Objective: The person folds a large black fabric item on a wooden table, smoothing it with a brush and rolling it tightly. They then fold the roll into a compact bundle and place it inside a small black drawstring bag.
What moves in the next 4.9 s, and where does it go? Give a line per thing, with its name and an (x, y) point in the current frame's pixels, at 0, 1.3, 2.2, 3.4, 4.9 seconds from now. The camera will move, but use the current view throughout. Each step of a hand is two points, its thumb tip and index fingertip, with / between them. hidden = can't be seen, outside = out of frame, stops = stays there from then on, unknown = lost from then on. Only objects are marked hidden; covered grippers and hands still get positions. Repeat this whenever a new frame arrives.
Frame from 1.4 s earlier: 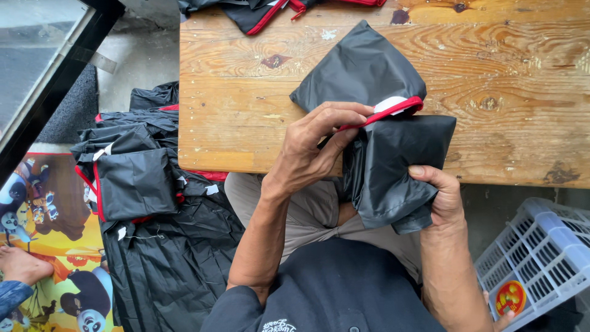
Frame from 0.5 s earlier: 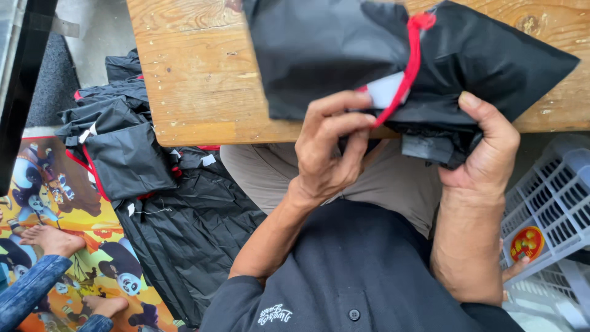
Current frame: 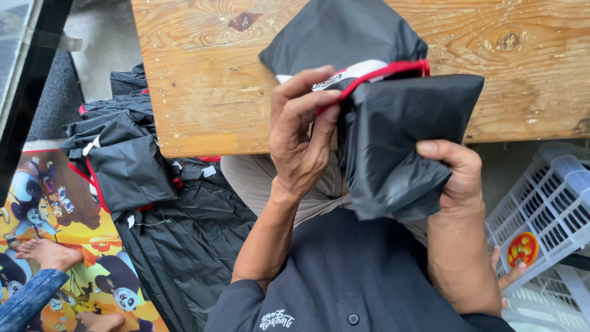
black folded fabric cover: (407, 143) (407, 137) (439, 33) (426, 104) (445, 59)
black VISION pouch with red zipper: (346, 44) (273, 49) stops
left hand: (334, 111)/(334, 100) (369, 200)/(420, 96) (452, 11)/outside (402, 211)/(393, 87) (389, 134)/(383, 55)
right hand: (425, 153)/(407, 123) (429, 138)/(410, 119) (461, 49)/outside (418, 147)/(439, 109) (423, 136)/(483, 88)

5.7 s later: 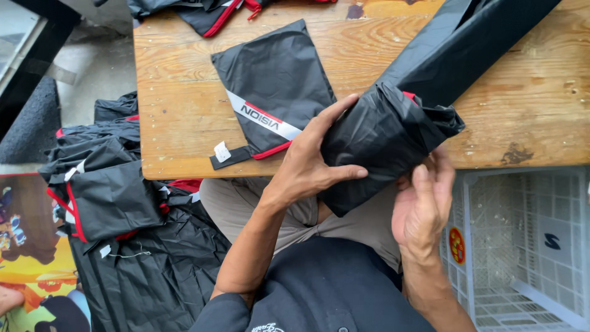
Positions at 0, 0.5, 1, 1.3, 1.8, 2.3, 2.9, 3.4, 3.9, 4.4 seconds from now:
black folded fabric cover: (406, 115) (414, 131) (400, 82) (396, 75) (398, 78) (402, 51) (415, 55) (362, 100) (364, 115) (377, 126)
black VISION pouch with red zipper: (275, 88) (275, 88) (275, 88) (246, 106) (237, 108) stops
left hand: (374, 180)/(355, 97) (358, 199)/(368, 105) (345, 149)/(342, 138) (352, 135)/(334, 118) (360, 199)/(357, 117) (426, 141)/(389, 83) (411, 143)/(411, 95) (396, 126)/(394, 106) (298, 73)/(307, 55) (374, 126)/(364, 127)
right hand: (420, 172)/(437, 146) (407, 176)/(440, 143) (418, 72)/(433, 60) (412, 68)/(436, 58) (412, 79)/(404, 69) (392, 104)/(392, 87) (441, 11)/outside (391, 145)/(370, 129) (352, 187)/(357, 159) (347, 186)/(360, 167)

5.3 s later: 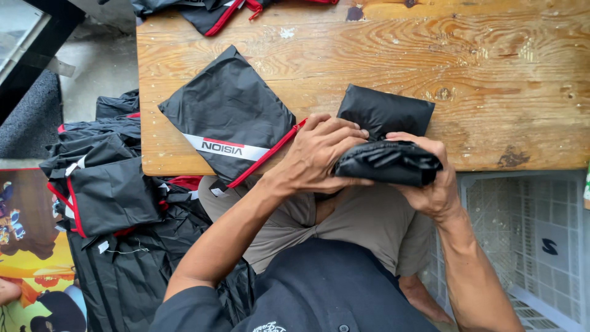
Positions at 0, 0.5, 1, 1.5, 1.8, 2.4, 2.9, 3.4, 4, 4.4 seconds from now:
black folded fabric cover: (387, 138) (379, 117) (379, 121) (387, 127) (387, 112) (395, 121) (379, 164) (339, 181) (328, 209) (344, 214)
black VISION pouch with red zipper: (228, 113) (228, 113) (228, 113) (228, 113) (228, 113) (228, 113) (228, 113) (231, 106) (262, 107) (303, 115)
left hand: (373, 194)/(369, 151) (376, 154)/(339, 143) (377, 98)/(372, 99) (395, 69)/(382, 81) (392, 50)/(377, 70) (409, 61)/(386, 84) (407, 96)/(371, 109) (266, 155)/(265, 154) (295, 145)/(297, 145) (321, 160)/(324, 160)
right hand: (381, 180)/(405, 148) (356, 135)/(383, 87) (405, 91)/(405, 110) (400, 84)/(410, 92) (411, 73)/(414, 89) (391, 129)/(412, 115) (367, 163)/(388, 153) (345, 190)/(349, 178) (334, 213)/(330, 180) (351, 213)/(337, 177)

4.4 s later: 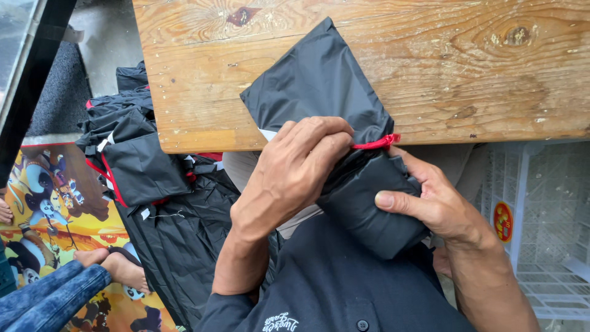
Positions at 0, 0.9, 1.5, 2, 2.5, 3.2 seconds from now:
black folded fabric cover: (373, 201) (399, 185) (421, 189) (397, 191) hidden hidden
black VISION pouch with red zipper: (318, 90) (355, 82) (407, 97) (390, 91) (409, 118) (380, 97)
left hand: (342, 148)/(347, 146) (314, 145)/(310, 128) (392, 220)/(383, 190) (406, 170)/(379, 116) (404, 207)/(383, 135) (398, 173)/(368, 134)
right hand: (381, 202)/(365, 156) (418, 188)/(416, 151) (446, 164)/(471, 118) (400, 167)/(442, 117) (417, 182)/(465, 152) (405, 153)/(438, 128)

